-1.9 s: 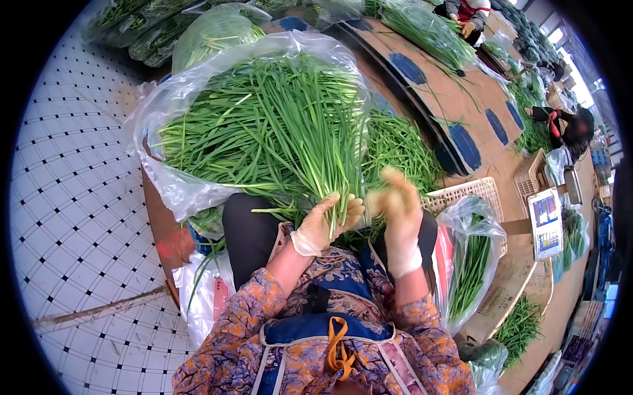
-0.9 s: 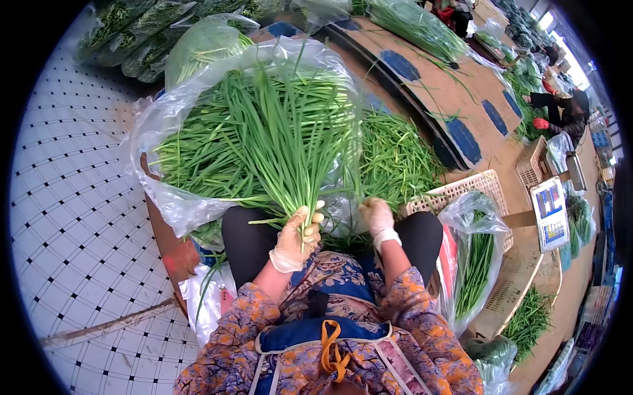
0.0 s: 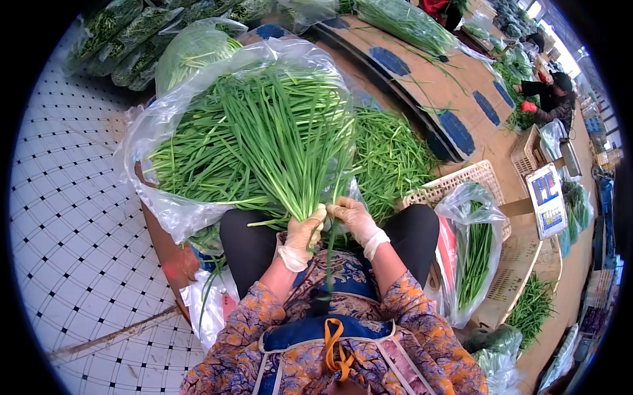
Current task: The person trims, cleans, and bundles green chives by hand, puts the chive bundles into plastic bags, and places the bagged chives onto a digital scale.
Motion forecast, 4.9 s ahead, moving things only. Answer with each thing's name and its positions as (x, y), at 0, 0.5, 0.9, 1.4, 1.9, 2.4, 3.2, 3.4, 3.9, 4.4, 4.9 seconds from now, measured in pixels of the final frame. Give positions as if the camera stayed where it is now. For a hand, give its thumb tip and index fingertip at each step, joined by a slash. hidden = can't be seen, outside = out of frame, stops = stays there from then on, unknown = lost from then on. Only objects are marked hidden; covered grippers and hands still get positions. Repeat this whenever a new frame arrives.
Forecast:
bunch of green chives: (295, 163) (281, 166) (284, 170) (285, 171) (285, 169) (295, 168) (289, 169) (289, 169) (284, 170) (284, 167) (288, 165)
left hand: (322, 212)/(321, 208) (294, 208)/(313, 205) (304, 211)/(311, 216) (305, 209)/(319, 210) (309, 209)/(315, 207) (317, 210)/(326, 205) (321, 213)/(320, 205) (299, 214)/(314, 209) (296, 207)/(308, 205) (307, 208)/(313, 203) (309, 210)/(314, 207)
right hand: (329, 204)/(326, 204) (305, 209)/(304, 191) (329, 199)/(328, 194) (331, 195)/(330, 186) (318, 213)/(317, 205) (331, 218)/(333, 216) (311, 192)/(322, 170) (310, 191)/(326, 167) (308, 200)/(332, 169) (307, 188)/(313, 182) (308, 182)/(317, 180)

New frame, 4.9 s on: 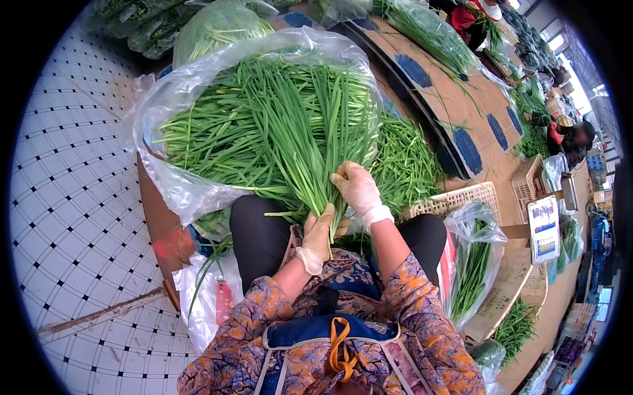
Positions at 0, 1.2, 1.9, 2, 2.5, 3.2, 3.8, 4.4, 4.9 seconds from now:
bunch of green chives: (315, 158) (319, 159) (320, 162) (322, 163) (319, 164) (381, 145) (322, 160) (324, 155) (366, 140)
left hand: (331, 207)/(335, 205) (322, 204)/(336, 201) (322, 200)/(336, 196) (322, 201)/(335, 197) (325, 212)/(329, 206) (347, 226)/(345, 206) (340, 215)/(348, 213) (336, 209)/(346, 212) (399, 251)/(393, 228)
right hand: (333, 179)/(341, 178) (335, 211)/(336, 205) (420, 178)/(404, 180) (378, 227)/(366, 234) (358, 183)/(349, 187) (364, 193)/(357, 180) (359, 195)/(365, 192) (361, 219)/(362, 220) (363, 209)/(392, 177)

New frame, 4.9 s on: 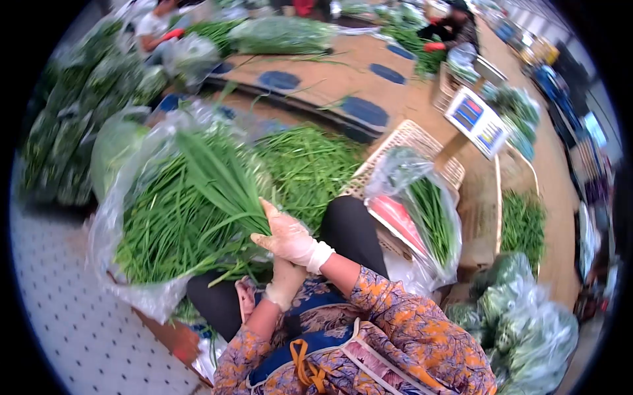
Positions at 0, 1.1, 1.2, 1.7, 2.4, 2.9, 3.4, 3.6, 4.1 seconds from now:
bunch of green chives: (226, 188) (420, 186) (427, 184) hidden hidden hidden hidden hidden hidden
bunch of green chives: hidden hidden hidden hidden hidden (303, 96) (159, 253) (157, 262) (129, 290)
clear plastic bag of chives: (420, 212) (433, 188) (431, 191) (420, 197) stops
left hand: (316, 252)/(302, 235) (412, 141)/(400, 127) (416, 157)/(404, 123) (274, 255)/(270, 244) (257, 261)/(262, 257) (167, 234)/(160, 222) (176, 281)/(178, 268) (163, 297)/(168, 280) (147, 304)/(145, 284)
right hand: (256, 240)/(267, 198) (443, 224)/(460, 207) (437, 222)/(452, 204) (384, 206)/(394, 171) (284, 198)/(268, 188) (332, 94)/(334, 93) (214, 261)/(199, 247) (188, 277)/(187, 269) (182, 260)/(185, 256)

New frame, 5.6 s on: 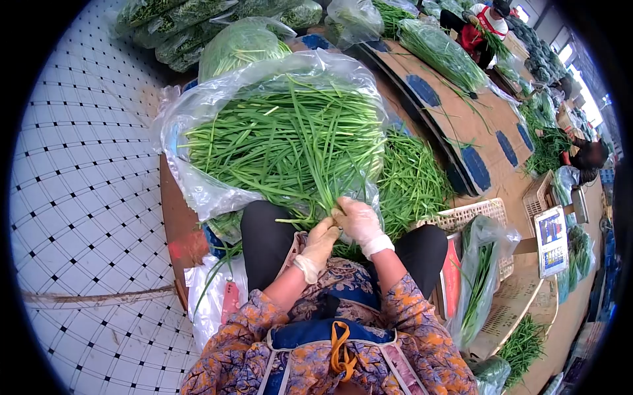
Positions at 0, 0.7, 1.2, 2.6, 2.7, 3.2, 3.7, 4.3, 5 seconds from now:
bunch of green chives: (318, 168) (322, 174) (245, 124) (255, 178) (271, 183) (293, 187) (291, 185) (239, 161) (266, 187)
left hand: (339, 224)/(344, 219) (329, 211)/(336, 206) (296, 163)/(304, 151) (305, 203)/(320, 193) (321, 208)/(332, 198) (325, 216)/(331, 210) (332, 208)/(338, 204) (284, 165)/(300, 152) (322, 206)/(332, 201)
right hand: (331, 213)/(343, 207) (330, 229)/(328, 221) (404, 157)/(406, 144) (415, 117)/(418, 119) (361, 176)/(365, 179) (338, 215)/(338, 215) (356, 205)/(356, 207) (349, 141)/(354, 134) (355, 193)/(350, 199)

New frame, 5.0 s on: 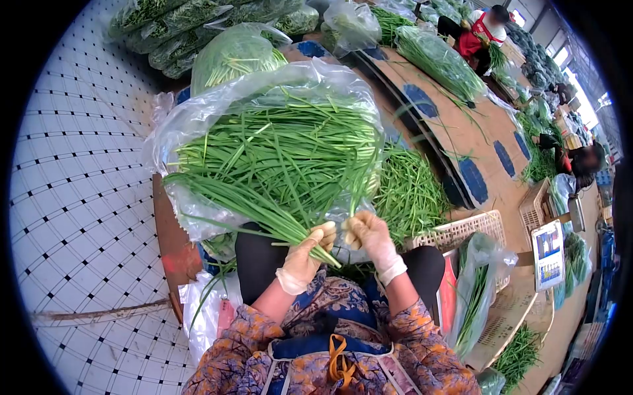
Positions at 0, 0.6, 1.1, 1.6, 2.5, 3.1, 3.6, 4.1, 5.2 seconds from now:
bunch of green chives: (259, 212) (280, 214) (279, 214) (294, 218) (195, 211) (233, 204) (274, 215) (440, 188) (505, 302)
clear plastic bag of chives: (479, 288) (479, 288) (479, 288) (479, 288) (479, 288) (479, 288) (479, 288) (479, 288) (494, 298)
left hand: (318, 232)/(328, 225) (330, 245)/(333, 242) (317, 240)/(319, 235) (324, 243)/(336, 243) (226, 215)/(239, 203) (279, 214)/(298, 203) (337, 255)/(346, 250) (440, 308)/(449, 275) (498, 274)/(514, 232)
right hand: (351, 219)/(346, 225) (345, 241)/(345, 245) (404, 247)/(396, 251) (329, 236)/(332, 239) (270, 133)/(270, 132) (302, 223)/(295, 213) (348, 235)/(335, 237) (429, 267)/(455, 232) (490, 341)/(504, 335)

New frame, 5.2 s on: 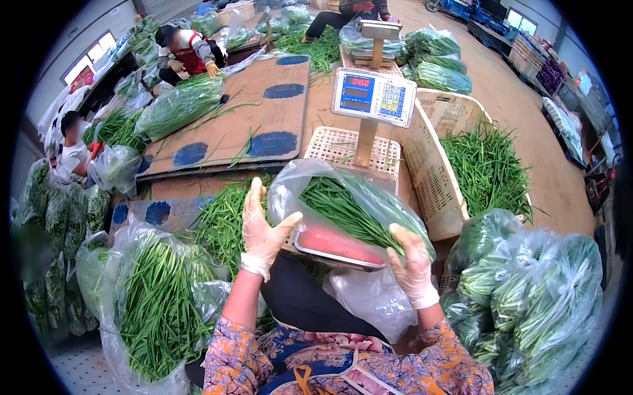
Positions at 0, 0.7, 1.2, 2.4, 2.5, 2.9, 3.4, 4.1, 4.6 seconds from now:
clear plastic bag of chives: (351, 212) (337, 223) (367, 234) (331, 248) (329, 247) (325, 235) (447, 223) (578, 318) (584, 302)
left hand: (298, 216)/(257, 180) (268, 210)/(274, 210) (242, 205)/(264, 194) (316, 228)/(331, 229) (297, 218)/(309, 217) (233, 270)/(235, 264) (243, 326)/(255, 327) (240, 333)/(248, 331) (233, 339)/(239, 334)
right hand: (392, 249)/(396, 228) (375, 238)/(385, 203) (444, 243)/(437, 238) (372, 258)/(374, 255) (360, 296)/(359, 298) (362, 272)/(367, 237) (492, 258)/(526, 211) unknown

